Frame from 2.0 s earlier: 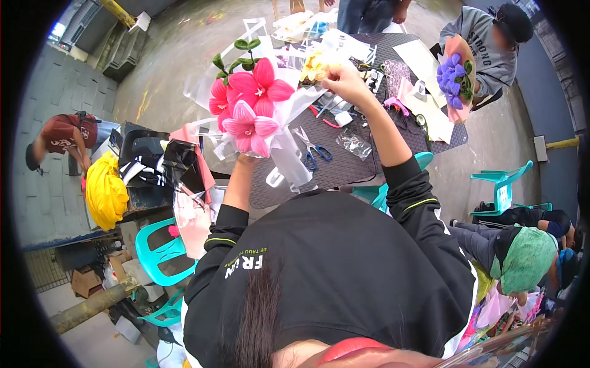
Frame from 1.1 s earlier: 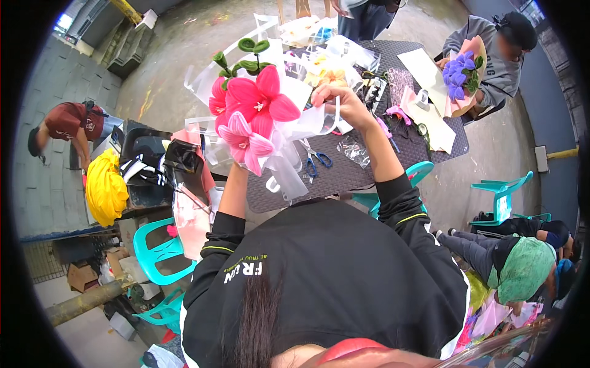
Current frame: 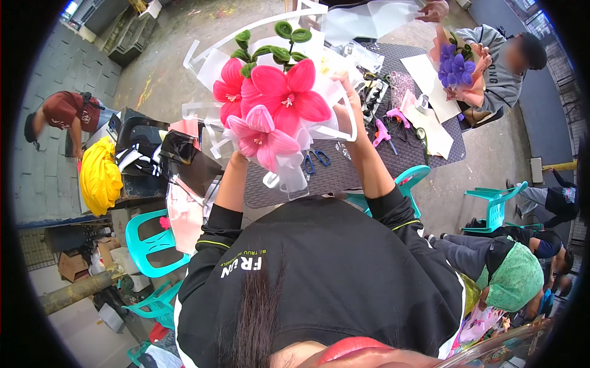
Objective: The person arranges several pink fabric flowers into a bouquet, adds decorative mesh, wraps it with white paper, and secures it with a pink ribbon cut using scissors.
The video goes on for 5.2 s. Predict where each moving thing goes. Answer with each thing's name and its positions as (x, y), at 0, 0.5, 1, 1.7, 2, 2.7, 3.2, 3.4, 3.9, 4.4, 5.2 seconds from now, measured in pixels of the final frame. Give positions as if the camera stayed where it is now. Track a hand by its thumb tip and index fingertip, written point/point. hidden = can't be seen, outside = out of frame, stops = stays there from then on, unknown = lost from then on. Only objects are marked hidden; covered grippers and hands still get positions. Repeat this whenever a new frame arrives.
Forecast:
pink flower bouquet in white wrapping: (269, 110) (269, 110) (268, 105) (271, 108) (258, 96) (253, 93) (255, 91) (256, 91) (247, 98) (254, 99) (254, 96)
left hand: (244, 124)/(258, 110) (247, 126)/(260, 111) (261, 124)/(265, 112) (275, 127)/(275, 112) (281, 124)/(279, 109) (273, 120)/(254, 103) (278, 113)/(246, 101) (281, 116)/(263, 100) (272, 124)/(243, 105) (273, 119)/(239, 103) (275, 118)/(242, 99)
right hand: (321, 93)/(323, 80) (345, 82)/(339, 73) (354, 75)/(318, 72) (340, 90)/(340, 81) (240, 156)/(244, 123) (254, 128)/(253, 113) (264, 118)/(262, 106) (268, 123)/(262, 116) (257, 110)/(244, 93) (265, 108)/(285, 86) (266, 109)/(269, 100)

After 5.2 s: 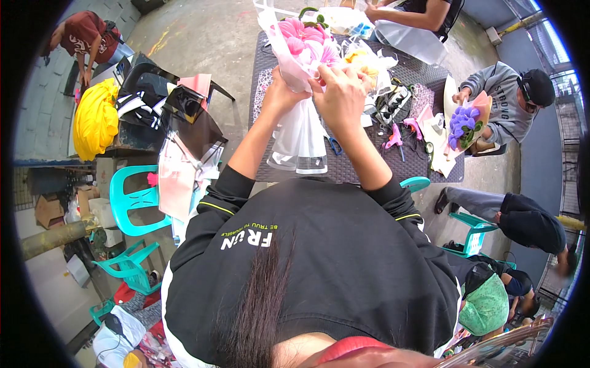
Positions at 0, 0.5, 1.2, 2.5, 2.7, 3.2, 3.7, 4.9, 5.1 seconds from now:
pink flower bouquet in white wrapping: (300, 66) (301, 63) (302, 56) (301, 62) (296, 69) (305, 83) (285, 88) (245, 104) (227, 93)
left hand: (311, 95)/(281, 66) (312, 95)/(282, 66) (304, 91)/(284, 62) (298, 93)/(291, 72) (298, 98)/(297, 78) (302, 118)/(302, 93) (287, 115)/(287, 96) (253, 122)/(250, 115) (234, 111)/(232, 104)
right hand: (314, 82)/(319, 74) (317, 76)/(325, 72) (316, 77)/(322, 66) (369, 78)/(375, 67) (402, 97)/(411, 91) (363, 108)/(376, 94) (348, 105)/(356, 89) (302, 161)/(304, 155) (313, 119)/(312, 108)

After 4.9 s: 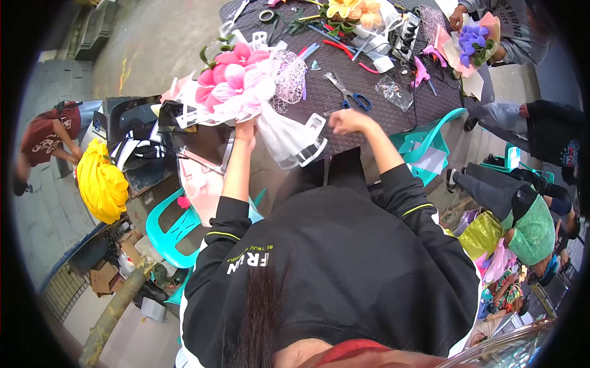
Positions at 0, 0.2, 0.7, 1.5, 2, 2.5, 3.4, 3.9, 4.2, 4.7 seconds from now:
pink flower bouquet in white wrapping: (242, 94) (216, 93) (206, 98) (277, 61) (307, 52) (294, 42) (228, 48) (225, 66) (224, 75) (240, 59)
pink decorative mesh piece: (288, 80) (288, 80) (275, 78) (349, 83) (414, 90) (402, 69) (369, 68) stops
pink decorative mesh piece: (288, 80) (288, 80) (284, 80) (343, 80) (377, 84) (364, 55) (361, 73) (350, 84) stops
small white rectangular device: (315, 124) (315, 124) (315, 124) (315, 124) (315, 124) (315, 124) (315, 124) (315, 124) (305, 136) (366, 74)
left hand: (260, 110)/(254, 103) (234, 108)/(228, 101) (227, 114)/(222, 107) (295, 92)/(295, 79) (324, 84)/(330, 75) (318, 68)/(324, 61) (253, 71)/(261, 55) (249, 94)/(261, 81) (248, 108)/(258, 92) (265, 96)/(270, 84)
right hand: (332, 130)/(331, 122) (326, 80)/(320, 68) (322, 72)/(319, 68) (354, 47)/(340, 45) (373, 45)/(358, 46) (376, 66)/(365, 53) (381, 73)/(381, 68) (326, 120)/(310, 114) (309, 132)/(301, 126) (365, 85)/(374, 67)

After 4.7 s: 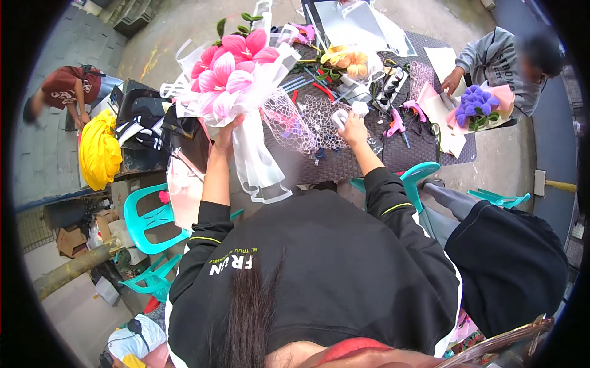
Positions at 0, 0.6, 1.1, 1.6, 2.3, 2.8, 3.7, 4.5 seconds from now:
pink flower bouquet in white wrapping: (232, 85) (249, 82) (245, 76) (245, 79) (256, 74) (251, 75) (251, 72) (261, 69)
pink decorative mesh piece: (288, 121) (296, 128) (314, 104) (284, 142) (237, 169) (257, 150) (298, 168) (310, 144)
small white rectangular device: (340, 120) (343, 126) (345, 131) stops
left hand: (242, 118)/(251, 110) (260, 117)/(256, 98) (259, 113)/(246, 87) (245, 107)/(240, 85) (270, 111)/(262, 87) (269, 113)/(266, 89) (270, 107)/(269, 84) (268, 103)/(271, 86)
right hand: (340, 129)/(351, 115) (311, 94)/(297, 102) (359, 83)/(357, 81) (348, 113)/(341, 104) (284, 124)/(305, 90) (302, 99)/(332, 72) (309, 96)/(313, 75) (301, 106)/(299, 99)

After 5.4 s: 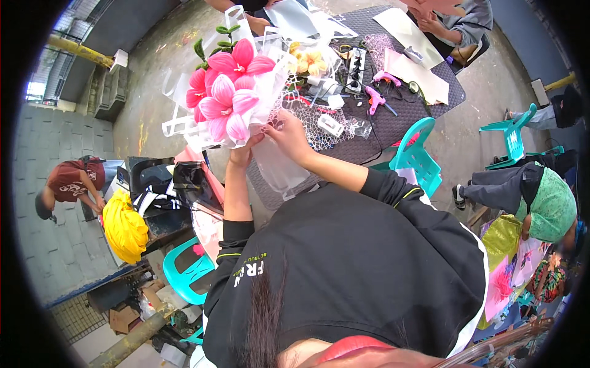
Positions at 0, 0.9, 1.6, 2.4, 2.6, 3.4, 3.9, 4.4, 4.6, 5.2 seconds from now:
pink flower bouquet in white wrapping: (232, 99) (217, 108) (217, 111) (214, 116) (206, 120) (225, 106) (219, 109) (213, 110) (209, 114) (219, 118)
pink decorative mesh piece: (284, 101) (269, 99) (266, 101) (267, 105) (268, 109) (329, 128) (284, 131) (281, 118) (307, 106) (258, 147)
left hand: (261, 138)/(255, 119) (246, 136)/(242, 124) (245, 135)/(244, 127) (240, 140)/(237, 123) (233, 141)/(235, 122) (246, 133)/(235, 106) (246, 126)/(238, 103) (239, 128)/(228, 110) (237, 132)/(224, 114) (247, 129)/(232, 108)
right hand: (265, 128)/(267, 119) (303, 88)/(303, 89) (329, 71)/(332, 71) (259, 118)/(258, 109) (274, 97)/(273, 96) (322, 77)/(320, 86) (309, 86)/(288, 104) (299, 132)/(299, 132) (311, 92)/(306, 92) (270, 115)/(264, 100)

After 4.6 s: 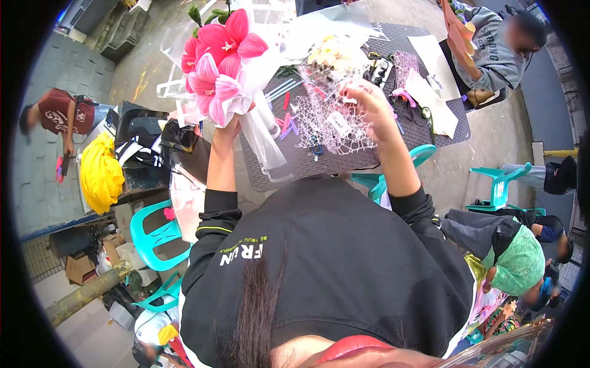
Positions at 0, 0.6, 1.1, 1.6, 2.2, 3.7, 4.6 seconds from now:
pink flower bouquet in white wrapping: (229, 78) (238, 85) (254, 82) (259, 82) (261, 71) (243, 71) (237, 84)
pink decorative mesh piece: (339, 101) (277, 127) (287, 132) (300, 129) (320, 100) (294, 87) (279, 95)
left hand: (252, 105)/(243, 82) (265, 105)/(255, 79) (265, 109)/(261, 83) (272, 126)/(265, 91) (276, 106)/(272, 86) (266, 110)/(270, 95) (261, 112)/(264, 94)
right hand: (349, 90)/(342, 88) (300, 99)/(297, 81) (277, 118)/(296, 81) (287, 118)/(314, 81) (307, 105)/(309, 87) (282, 127)/(272, 104) (289, 112)/(299, 87)

